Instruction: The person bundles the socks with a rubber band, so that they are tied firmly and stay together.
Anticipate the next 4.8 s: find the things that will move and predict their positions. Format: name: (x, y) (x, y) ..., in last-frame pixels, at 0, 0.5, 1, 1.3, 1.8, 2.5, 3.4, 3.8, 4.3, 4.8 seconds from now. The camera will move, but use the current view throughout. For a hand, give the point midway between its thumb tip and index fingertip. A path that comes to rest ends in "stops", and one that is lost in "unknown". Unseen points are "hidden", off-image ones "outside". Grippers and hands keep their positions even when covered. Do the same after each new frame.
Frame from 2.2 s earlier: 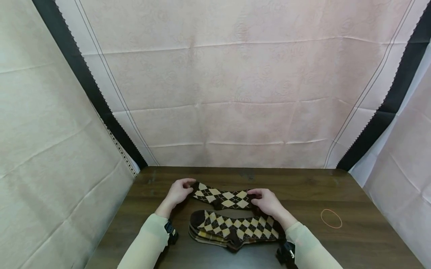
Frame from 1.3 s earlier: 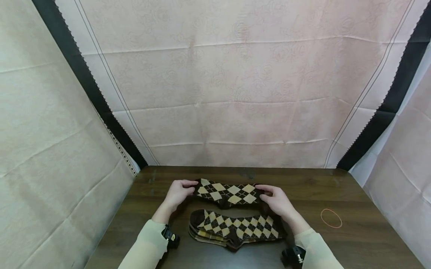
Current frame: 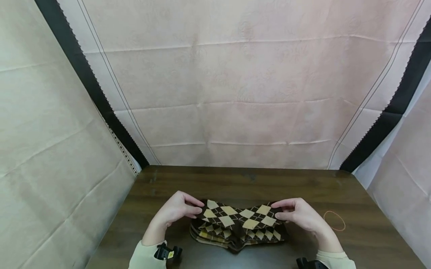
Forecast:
brown and beige argyle sock: (238, 217) (239, 226) (239, 227) (239, 227) (239, 226) (243, 229) (233, 225) (231, 223) (228, 223) (227, 221)
stack of patterned socks: (235, 236) (235, 236) (235, 236) (235, 236) (235, 236) (235, 236) (233, 233) (231, 231) (231, 227) (231, 226)
left hand: (201, 208) (203, 218) (203, 222) (204, 221) (205, 221) (244, 219) (265, 230) (261, 225) (261, 220) (262, 221)
right hand: (272, 211) (272, 220) (272, 220) (274, 219) (275, 219) (273, 218) (270, 204) (272, 205) (313, 210) unknown

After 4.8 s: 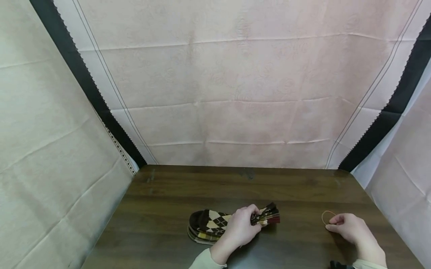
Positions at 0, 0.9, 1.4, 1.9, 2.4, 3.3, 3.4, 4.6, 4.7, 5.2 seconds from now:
brown and beige argyle sock: (226, 221) (226, 221) (226, 222) (225, 221) (226, 221) (219, 220) (218, 220) (217, 218) (217, 218) (203, 217)
stack of patterned socks: (229, 227) (230, 227) (229, 228) (229, 228) (230, 228) (236, 235) (236, 235) (236, 235) (236, 235) (228, 227)
orange rubber band: hidden (301, 207) (295, 206) (283, 209) (270, 216) (260, 216) (260, 215) (256, 219) (257, 220) (251, 207)
left hand: (260, 221) (260, 221) (259, 220) (259, 218) (263, 226) (256, 213) (253, 209) (250, 211) (248, 209) (230, 196)

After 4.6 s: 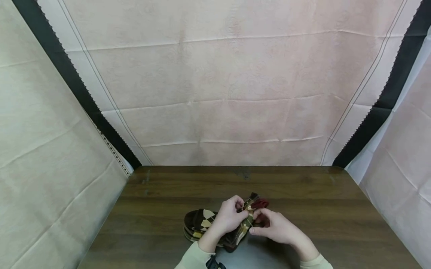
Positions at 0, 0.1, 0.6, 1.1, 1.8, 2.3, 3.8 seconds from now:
brown and beige argyle sock: (212, 218) (212, 218) (198, 217) (202, 216) (214, 216) (220, 212) (219, 211)
stack of patterned socks: (232, 235) (231, 235) (223, 227) (226, 225) (230, 226) (231, 220) (231, 219)
orange rubber band: (251, 217) (251, 218) (245, 206) (244, 203) (261, 216) (264, 212) (254, 219)
left hand: (245, 210) (243, 208) (225, 195) (229, 194) (250, 217) (246, 224) (245, 215)
right hand: (251, 226) (253, 229) (254, 218) (262, 193) (255, 205) (258, 209) (256, 202)

